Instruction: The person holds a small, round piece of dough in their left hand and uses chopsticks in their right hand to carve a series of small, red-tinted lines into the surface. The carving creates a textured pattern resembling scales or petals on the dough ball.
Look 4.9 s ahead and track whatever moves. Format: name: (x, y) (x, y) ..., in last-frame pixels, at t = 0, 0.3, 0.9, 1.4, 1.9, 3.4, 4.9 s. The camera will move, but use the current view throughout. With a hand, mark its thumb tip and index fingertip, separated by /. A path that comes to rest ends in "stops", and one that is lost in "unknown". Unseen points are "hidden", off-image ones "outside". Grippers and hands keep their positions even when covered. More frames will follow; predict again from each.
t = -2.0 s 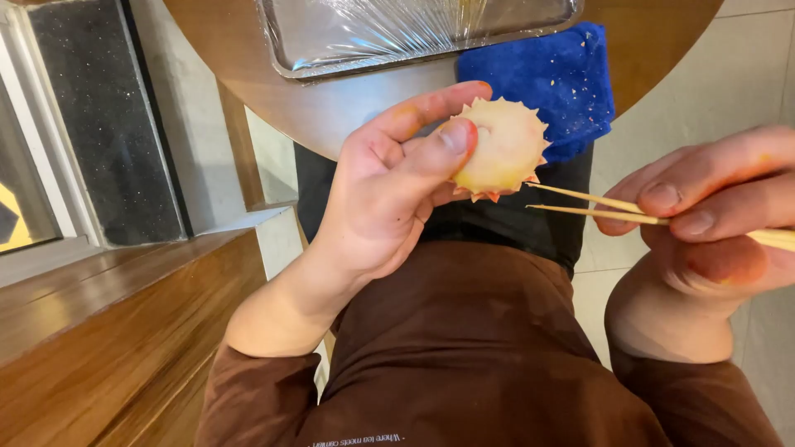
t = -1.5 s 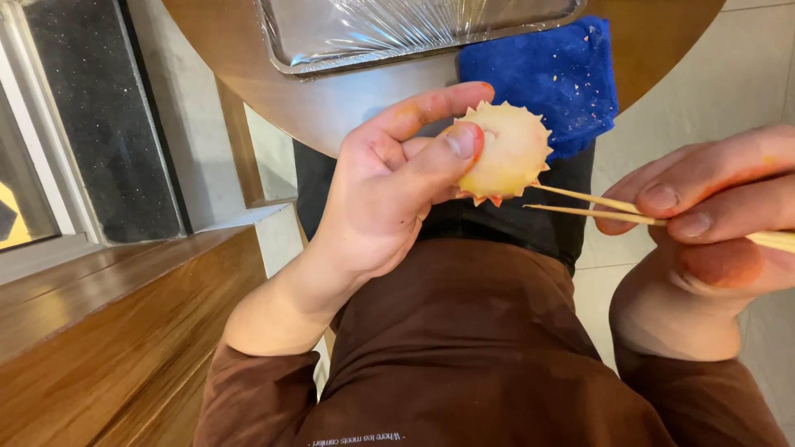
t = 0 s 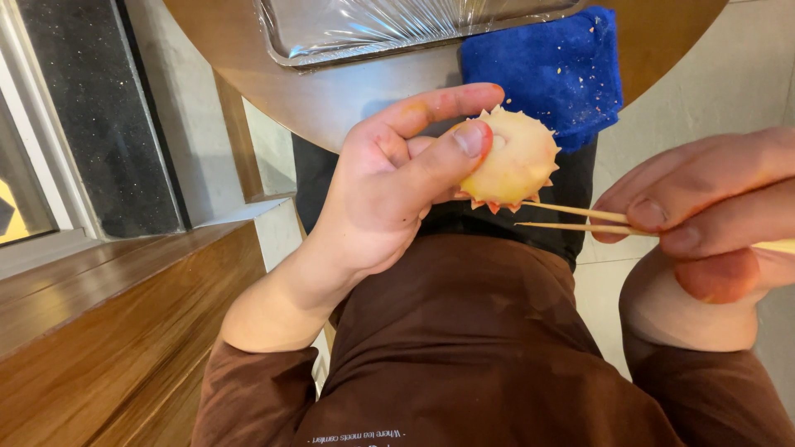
round carved dough piece: (509, 158) (505, 155) (503, 154) (504, 157) (502, 144) (503, 153) (511, 148)
pair of wooden chopsticks: (671, 232) (666, 239) (667, 250) (676, 247) (674, 225) (684, 223) (655, 243)
left hand: (480, 138)/(497, 94) (478, 132)/(497, 94) (471, 131)/(491, 89) (472, 137)/(492, 90) (463, 114)/(497, 91) (470, 129)/(492, 90) (482, 138)/(478, 64)
right hand: (736, 279)/(689, 242) (701, 293)/(681, 259) (711, 309)/(680, 272) (755, 300)/(696, 274) (727, 222)/(718, 240) (779, 243)/(731, 233) (730, 292)/(672, 257)

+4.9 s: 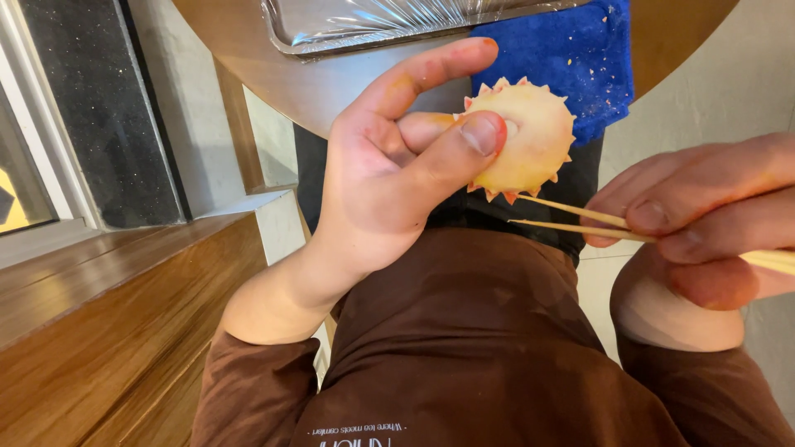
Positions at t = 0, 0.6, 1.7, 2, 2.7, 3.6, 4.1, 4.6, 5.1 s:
round carved dough piece: (519, 138) (505, 120) (510, 129) (515, 128) (485, 155) (487, 152) (496, 165) (499, 178) (501, 179)
pair of wooden chopsticks: (665, 238) (691, 238) (597, 132) (601, 128) (577, 135) (662, 177) (618, 196) (620, 200) (622, 204)
left hand: (490, 127)/(485, 50) (477, 126)/(471, 55) (500, 159)/(485, 113) (494, 159)/(487, 111) (391, 109)/(497, 80) (461, 151)/(493, 88) (470, 158)/(509, 99) (475, 165)/(522, 106) (482, 168)/(525, 107)
right hand: (743, 289)/(682, 252) (775, 262)/(727, 257) (517, 164)/(509, 107) (525, 160)/(511, 129) (498, 170)/(489, 161) (541, 183)/(559, 130) (504, 218)/(520, 131) (504, 221)/(515, 143) (507, 239)/(519, 138)

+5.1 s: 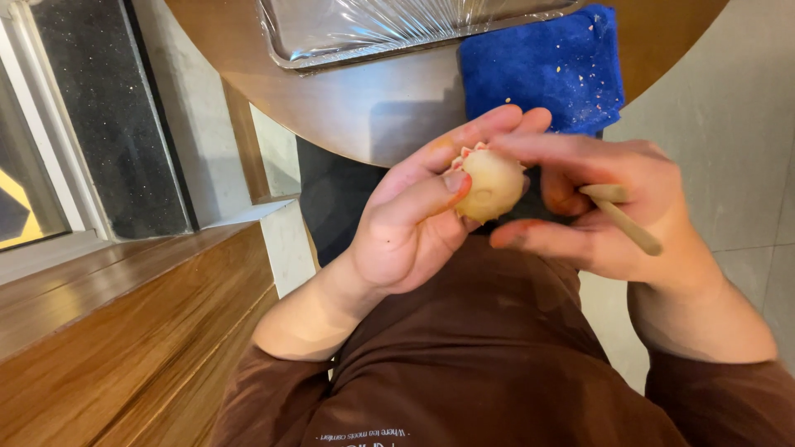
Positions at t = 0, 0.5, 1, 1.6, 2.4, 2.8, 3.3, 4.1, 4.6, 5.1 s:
round carved dough piece: (488, 183) (460, 154) (462, 160) (469, 144) (482, 123) (459, 76) (461, 85) (469, 77) (479, 82) (445, 61)
pair of wooden chopsticks: (606, 205) (714, 157) (717, 135) (728, 115) (673, 126) (658, 174) (679, 139) (677, 141) (667, 157) (610, 175)
left hand: (468, 173)/(510, 114) (440, 147)/(478, 96) (453, 194)/(476, 99) (453, 160)/(482, 83) (463, 125)/(498, 58) (433, 74)/outside (436, 83)/(472, 15) (445, 72)/(481, 10) (467, 102)/(497, 14) (425, 67)/outside
right hand: (498, 242)/(506, 144) outside/(723, 84) outside/(726, 93) (695, 87)/(667, 98) (620, 122)/(606, 122) (619, 173)/(610, 162) (652, 131)/(639, 129) (673, 112)/(644, 118) (628, 133)/(629, 123) (572, 162)/(577, 149)

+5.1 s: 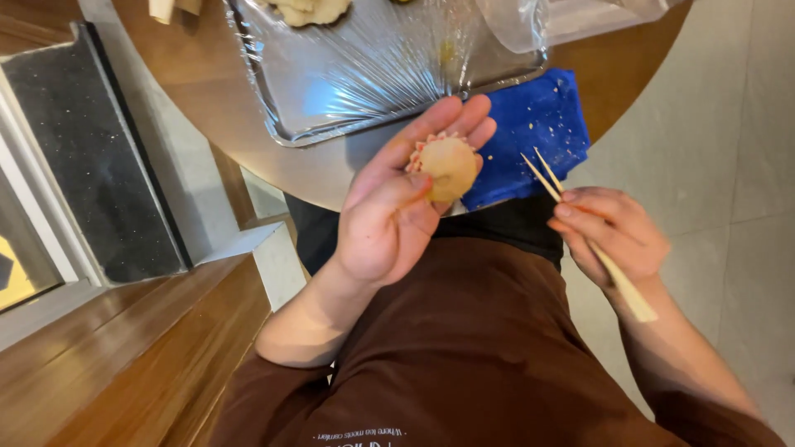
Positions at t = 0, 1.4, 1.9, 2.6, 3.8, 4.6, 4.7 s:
round carved dough piece: (443, 166) (448, 120) (447, 108) (450, 117) (449, 122) stops
pair of wooden chopsticks: (588, 233) (634, 149) (604, 158) (586, 167) (593, 174) stops
left hand: (427, 176)/(451, 106) (472, 145)/(443, 47) (479, 127)/(445, 31) (482, 136)/(447, 37) stops
right hand: (555, 222)/(558, 211) (646, 153)/(632, 127) (619, 169)/(628, 148) (619, 181)/(623, 154) (643, 197)/(638, 166) (656, 194)/(647, 181) (648, 193)/(648, 173)

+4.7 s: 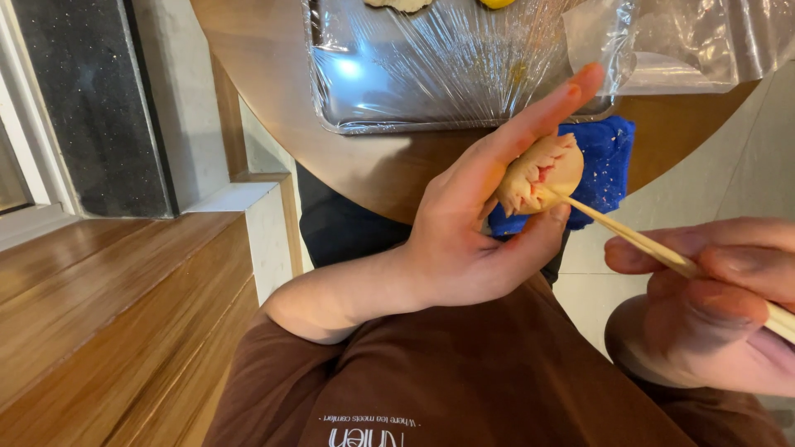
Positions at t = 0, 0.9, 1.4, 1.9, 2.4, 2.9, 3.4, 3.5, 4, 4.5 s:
round carved dough piece: (542, 173) (540, 177) (518, 154) (506, 142) (521, 148) (525, 154) (523, 152) (522, 152) (522, 154) (527, 158)
pair of wooden chopsticks: (681, 263) (676, 265) (683, 268) (696, 240) (686, 247) (680, 248) (676, 244) (674, 245) (676, 250) (675, 261)
left hand: (565, 195)/(572, 89) (561, 197)/(570, 96) (544, 178)/(530, 75) (533, 156)/(510, 64) (541, 158)/(520, 87) (549, 166)/(523, 94) (548, 166)/(523, 88) (548, 163)/(525, 91) (545, 168)/(520, 86) (555, 180)/(524, 99)
right hand: (748, 312)/(725, 272) (745, 320)/(713, 267) (662, 266)/(652, 238) (666, 272)/(678, 255) (751, 250)/(630, 236) (738, 250)/(652, 234) (720, 243)/(673, 220) (718, 244)/(672, 227) (715, 248)/(688, 228) (704, 246)/(687, 246)

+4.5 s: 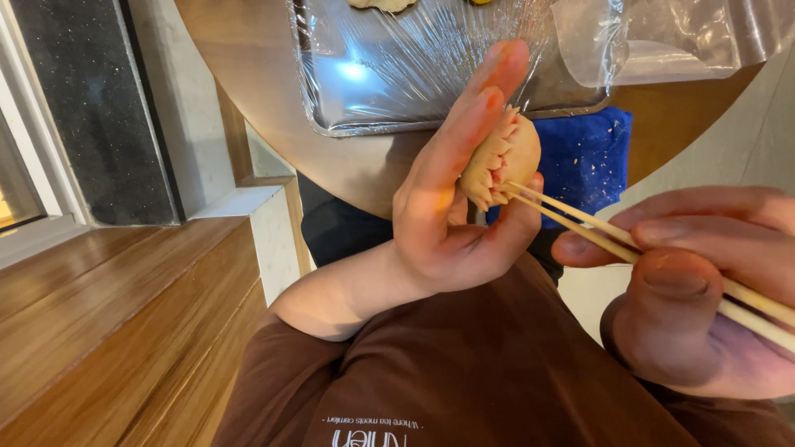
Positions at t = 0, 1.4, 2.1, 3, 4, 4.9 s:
round carved dough piece: (503, 158) (506, 163) (509, 155) (532, 214) (538, 193) (552, 186)
pair of wooden chopsticks: (656, 258) (659, 264) (689, 251) (694, 229) (755, 174) (660, 205)
left hand: (535, 178)/(493, 99) (536, 180)/(489, 100) (538, 189)/(514, 62) (541, 259)/(590, 133) (549, 221)/(572, 123) (560, 198)/(575, 122)
right hand: (682, 242)/(669, 242) (716, 252)/(677, 230) outside/(679, 278) (782, 236)/(740, 218) (751, 144)/(724, 160) (655, 183)/(638, 183)

